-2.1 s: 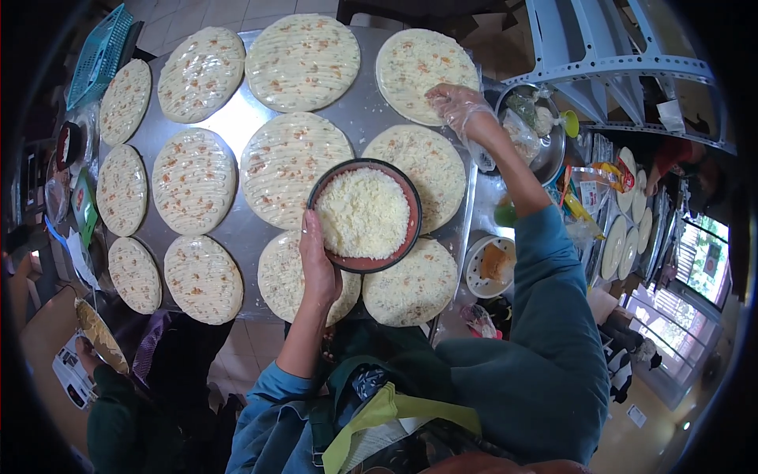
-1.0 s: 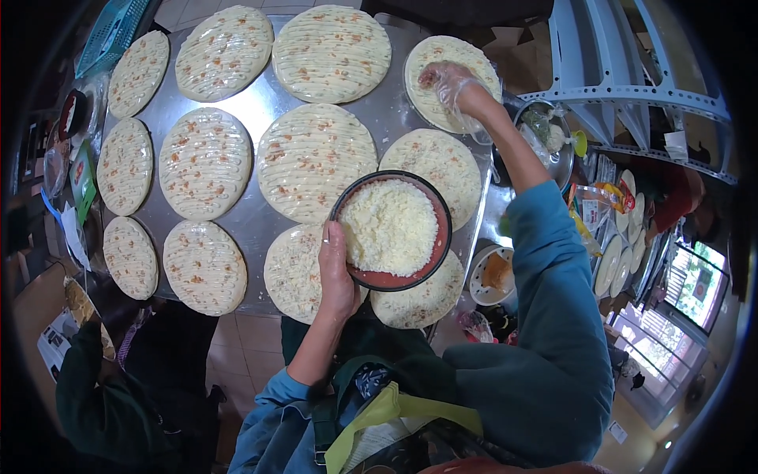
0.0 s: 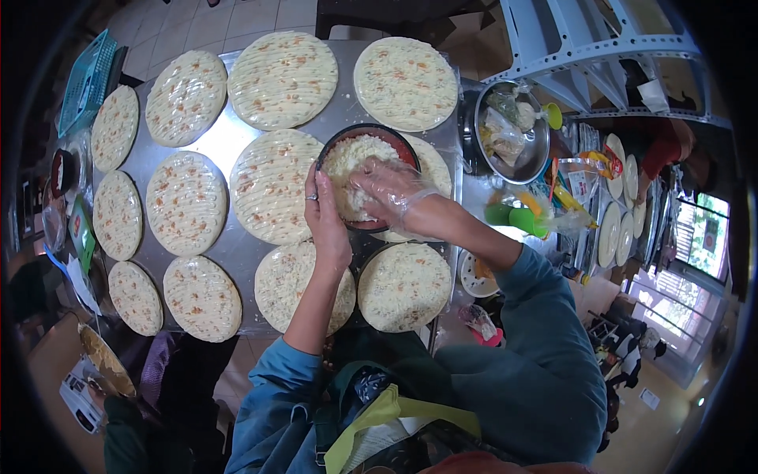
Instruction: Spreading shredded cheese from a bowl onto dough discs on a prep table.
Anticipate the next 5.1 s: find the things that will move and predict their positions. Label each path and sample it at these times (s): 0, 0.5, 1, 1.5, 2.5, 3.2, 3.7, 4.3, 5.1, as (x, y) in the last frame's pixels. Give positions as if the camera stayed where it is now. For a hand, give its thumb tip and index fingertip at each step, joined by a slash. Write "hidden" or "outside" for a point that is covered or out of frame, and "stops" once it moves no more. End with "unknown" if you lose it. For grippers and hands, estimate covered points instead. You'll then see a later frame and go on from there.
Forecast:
red and black bowl of shredded cheese: (367, 177) (371, 178) (343, 209) (340, 224) (333, 250) (291, 348) (287, 325) (243, 306) (226, 319)
left hand: (318, 178)/(325, 164) (322, 176)/(334, 164) (289, 215)/(307, 197) (280, 230)/(301, 210) (274, 259)/(295, 235) (252, 356)/(260, 332) (240, 327)/(254, 301) (200, 309)/(217, 290) (179, 319)/(202, 297)
right hand: (364, 199)/(360, 179) (395, 130)/(388, 127) (430, 78)/(425, 73) (392, 37)/(392, 33) (445, 98)/(438, 97) (302, 371)/(283, 341) (269, 353)/(267, 334) (283, 168)/(282, 156) (297, 147)/(295, 138)

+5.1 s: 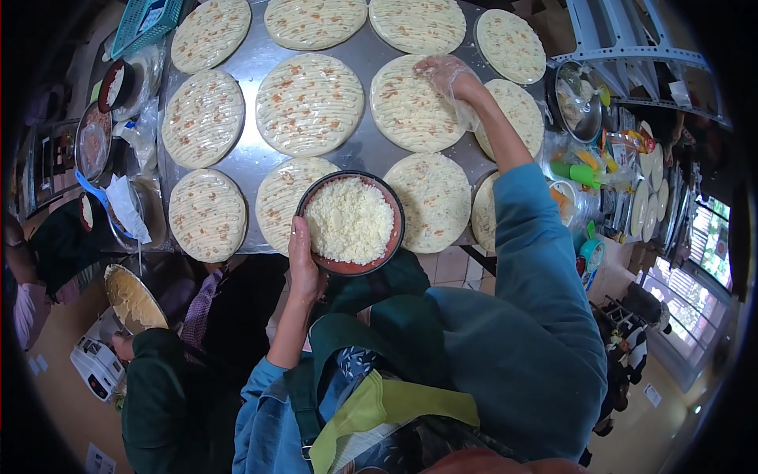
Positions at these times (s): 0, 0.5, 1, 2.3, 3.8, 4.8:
red and black bowl of shredded cheese: (351, 223) (350, 224) (348, 224) (359, 221) (379, 197) (364, 210)
left hand: (293, 220)/(314, 204) (294, 223)/(314, 209) (294, 224)/(313, 210) (307, 224)/(325, 208) (332, 198)/(346, 186) (313, 208)/(330, 194)
right hand: (427, 75)/(421, 69) (407, 70)/(404, 68) (400, 80)/(393, 73) (422, 124)/(415, 118) (455, 104)/(450, 104) (461, 83)/(457, 80)

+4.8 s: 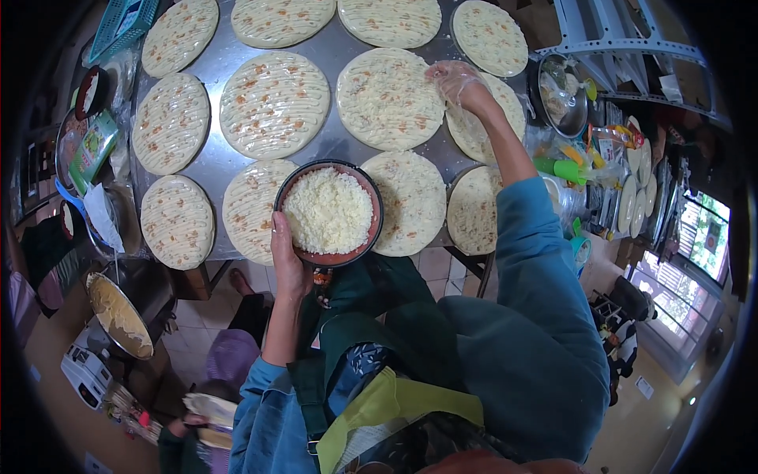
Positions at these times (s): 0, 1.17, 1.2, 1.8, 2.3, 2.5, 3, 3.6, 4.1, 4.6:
red and black bowl of shredded cheese: (329, 213) (329, 223) (329, 224) (343, 203) (356, 187) (363, 185) (351, 179) (311, 213) (309, 219) (306, 225)
right hand: (435, 76)/(431, 74) (400, 124)/(400, 120) (400, 121)/(400, 119) (395, 106)/(396, 101) (356, 207)/(351, 183) (368, 199)/(362, 185) (399, 108)/(395, 101) (403, 60)/(398, 58) (381, 55)/(378, 54) (381, 56)/(381, 54)

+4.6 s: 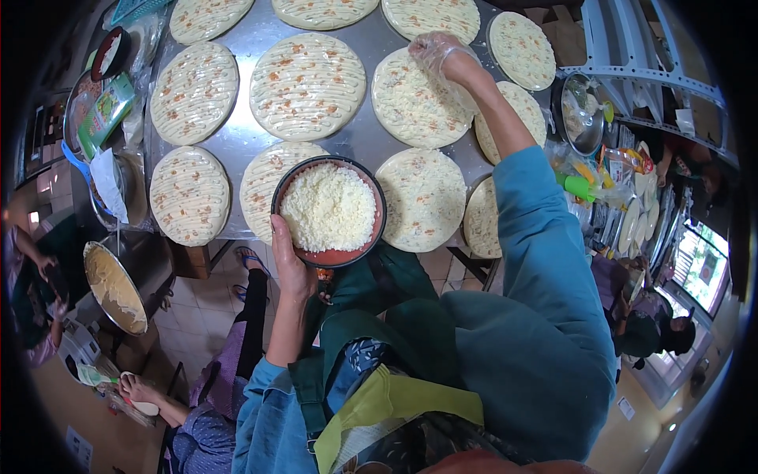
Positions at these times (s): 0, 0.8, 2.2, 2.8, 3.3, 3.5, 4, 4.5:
red and black bowl of shredded cheese: (329, 212) (293, 236) (337, 176) (377, 141) (403, 110) (422, 89) (389, 89) (374, 106)
left hand: (272, 219)/(292, 197) (237, 233)/(265, 216) (277, 167)/(300, 159) (330, 127)/(336, 113) (354, 90)/(368, 88) (376, 68)/(382, 66) (337, 77)/(353, 74) (315, 94)/(334, 93)
right hand: (417, 53)/(417, 52) (459, 118)/(457, 118) (455, 88)/(449, 86) (382, 173)/(368, 128) (403, 121)/(402, 100) (437, 62)/(433, 57) outside outside

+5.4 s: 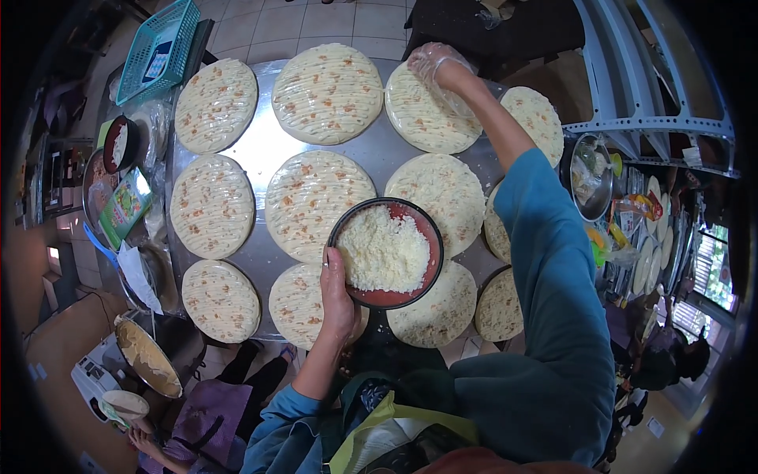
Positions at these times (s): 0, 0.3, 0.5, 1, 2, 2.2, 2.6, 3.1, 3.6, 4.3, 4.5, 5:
red and black bowl of shredded cheese: (381, 249) (379, 252) (377, 256) (379, 237) (383, 196) (394, 195) (406, 195) (387, 210) (386, 222) (392, 231) (393, 233) (388, 236)
right hand: (414, 67)/(409, 62) (411, 94)/(399, 84) (407, 108)/(398, 98) (417, 97)/(416, 91) (410, 165)/(405, 159) (388, 208)/(386, 179) (401, 194)/(396, 173) (462, 88)/(460, 86) (475, 96)/(474, 93) (475, 109)/(472, 107) (460, 111)/(458, 110) (451, 133)/(445, 127)

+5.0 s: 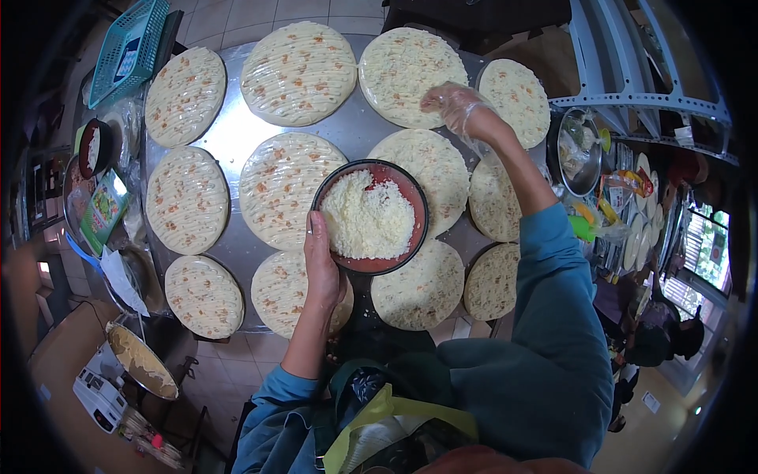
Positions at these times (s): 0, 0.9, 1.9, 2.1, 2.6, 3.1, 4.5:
red and black bowl of shredded cheese: (370, 217) (368, 218) (389, 184) (389, 177) (376, 194) hidden (363, 222)
left hand: (310, 215)/(331, 199) (311, 215)/(335, 200) (342, 176)/(347, 162) (342, 171)/(348, 160) (325, 191)/(340, 178) unknown
right hand: (433, 107)/(426, 101) (438, 102)/(435, 96) (387, 194)/(378, 169) (385, 186)/(382, 166) (438, 76)/(435, 75) (421, 29)/(416, 29) (435, 58)/(430, 54)

